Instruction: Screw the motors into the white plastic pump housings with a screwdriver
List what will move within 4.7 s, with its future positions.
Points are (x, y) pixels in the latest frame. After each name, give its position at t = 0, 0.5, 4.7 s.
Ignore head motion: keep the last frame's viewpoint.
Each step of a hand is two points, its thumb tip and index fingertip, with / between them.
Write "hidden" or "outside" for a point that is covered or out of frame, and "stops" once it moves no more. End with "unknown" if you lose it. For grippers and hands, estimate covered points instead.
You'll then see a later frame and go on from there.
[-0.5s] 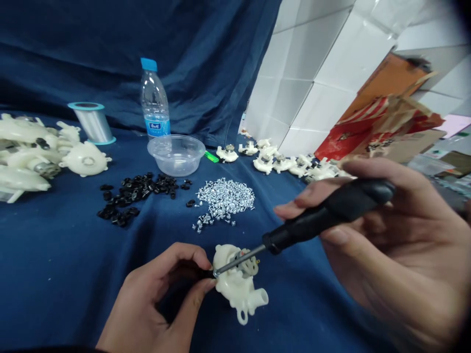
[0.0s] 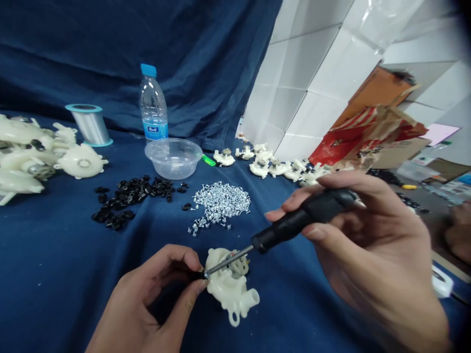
black-handled screwdriver: (291, 227) (300, 231) (269, 213)
white plastic pump housing: (230, 282) (231, 303) (366, 224)
left hand: (199, 273)/(197, 269) (202, 274)/(197, 276) (108, 231)/(113, 213)
right hand: (302, 224)/(340, 177) (296, 234)/(345, 185) (282, 185)/(273, 185)

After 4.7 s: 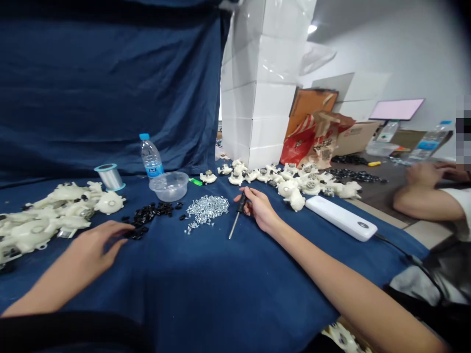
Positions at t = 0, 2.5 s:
black-handled screwdriver: (239, 209) (189, 242)
white plastic pump housing: (297, 200) (183, 281)
right hand: (242, 187)/(239, 189) (186, 264)/(178, 266)

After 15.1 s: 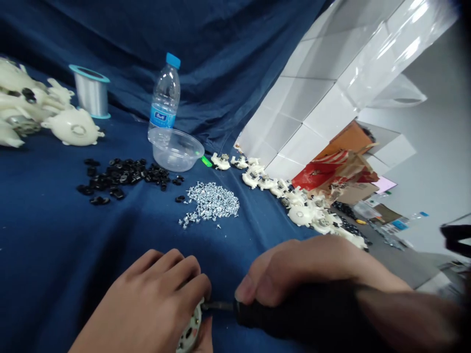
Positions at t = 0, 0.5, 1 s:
left hand: (198, 288)/(208, 282) (193, 302)/(201, 304) (187, 305)/(199, 305)

